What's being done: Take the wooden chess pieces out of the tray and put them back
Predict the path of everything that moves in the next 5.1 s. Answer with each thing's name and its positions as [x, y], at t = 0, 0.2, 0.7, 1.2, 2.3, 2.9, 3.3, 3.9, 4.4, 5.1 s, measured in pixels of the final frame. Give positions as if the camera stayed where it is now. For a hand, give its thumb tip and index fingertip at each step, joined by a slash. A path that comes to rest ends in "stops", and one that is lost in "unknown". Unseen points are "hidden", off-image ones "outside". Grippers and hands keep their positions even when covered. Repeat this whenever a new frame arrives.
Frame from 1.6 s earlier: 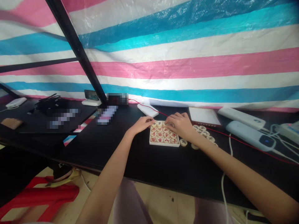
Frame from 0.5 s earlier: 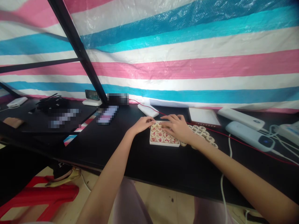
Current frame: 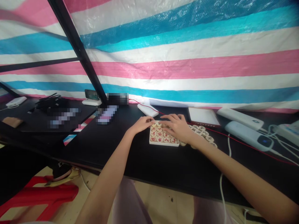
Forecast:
round wooden chess piece, black character: [183, 143] [183, 143] [184, 143] [175, 122] [173, 125] [173, 125] [166, 124] stops
round wooden chess piece, black character: [194, 147] [194, 147] [194, 147] [194, 147] [194, 147] [194, 147] [194, 147] [194, 147] [173, 127] [172, 129]
left hand: [155, 121]/[155, 123] [155, 122]/[155, 123] [152, 118]/[154, 117] [135, 115]/[141, 99] [145, 115]/[144, 117] [147, 117]/[147, 121] [148, 118]/[147, 121] stops
right hand: [164, 127]/[160, 123] [174, 129]/[171, 127] [185, 146]/[184, 146] [175, 124]/[174, 121] [175, 126]/[173, 127] [175, 127]/[172, 126] [182, 128]/[179, 126] [195, 148]/[192, 145] [173, 128]/[174, 124] [174, 131]/[172, 130]

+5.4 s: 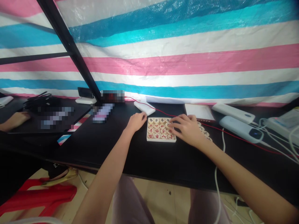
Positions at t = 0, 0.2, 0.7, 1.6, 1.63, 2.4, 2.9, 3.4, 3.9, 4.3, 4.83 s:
round wooden chess piece, black character: hidden hidden hidden [191, 123] [191, 123] [170, 121] [163, 126] stops
right hand: [171, 128]/[169, 127] [171, 127]/[169, 126] [172, 127]/[170, 126] [188, 120]/[189, 120] [188, 121]/[188, 121] [171, 121]/[172, 117] [164, 126]/[164, 126] [164, 126]/[164, 126] [165, 127]/[163, 126] [165, 127]/[163, 127] [195, 138]/[188, 132]

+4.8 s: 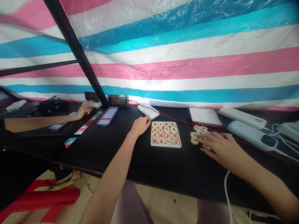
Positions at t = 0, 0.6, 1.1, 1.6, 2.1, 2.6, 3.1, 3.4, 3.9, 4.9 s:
round wooden chess piece, black character: [194, 141] [190, 153] [174, 131] [161, 128] stops
right hand: [201, 144]/[193, 138] [195, 154]/[190, 154] [177, 134]/[177, 132] [162, 127]/[164, 127] [161, 129]/[163, 130] [165, 129]/[164, 130] [166, 130]/[162, 129] [169, 127]/[169, 131] [169, 129]/[169, 132] [195, 139]/[194, 140]

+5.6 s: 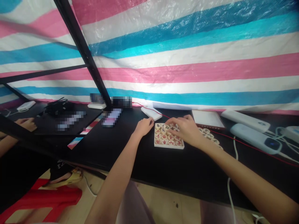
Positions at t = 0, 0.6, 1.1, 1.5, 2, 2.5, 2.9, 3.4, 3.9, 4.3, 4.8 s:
round wooden chess piece, black character: [166, 128] [158, 129] stops
round wooden chess piece, black character: hidden hidden hidden hidden hidden [195, 135] [192, 137] [190, 138] [177, 134] [163, 135] [159, 136]
right hand: [168, 129]/[168, 124] [159, 129]/[160, 130] [159, 130]/[160, 131] [159, 130]/[160, 131] [189, 130]/[186, 126] [198, 137]/[197, 136] [192, 138]/[192, 138] [191, 139]/[191, 139] [179, 135]/[180, 135] [165, 137]/[166, 137] [163, 138]/[163, 137]

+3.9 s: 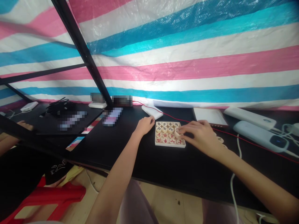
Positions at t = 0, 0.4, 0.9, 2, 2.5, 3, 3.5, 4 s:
round wooden chess piece, black character: [178, 133] [164, 133] [160, 135] stops
right hand: [180, 134]/[181, 134] [165, 135]/[167, 136] [164, 136]/[164, 136] [162, 135]/[162, 137] [162, 135]/[162, 137] [162, 135]/[162, 137] [161, 134]/[160, 134] [161, 133]/[161, 134]

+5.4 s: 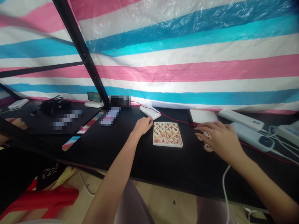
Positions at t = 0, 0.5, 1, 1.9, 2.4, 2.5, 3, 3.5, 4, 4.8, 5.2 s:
round wooden chess piece, black character: [200, 138] [190, 145] [164, 134] stops
round wooden chess piece, black character: [208, 147] [208, 147] [208, 147] [208, 147] [210, 152] [210, 157] [175, 134] [169, 135] stops
right hand: [196, 132]/[194, 131] [194, 144]/[192, 145] [166, 134]/[167, 134] [166, 135]/[165, 134] [216, 160]/[209, 152] [213, 163]/[208, 157] [175, 139]/[175, 136] [171, 138]/[171, 139] [172, 137]/[173, 138] stops

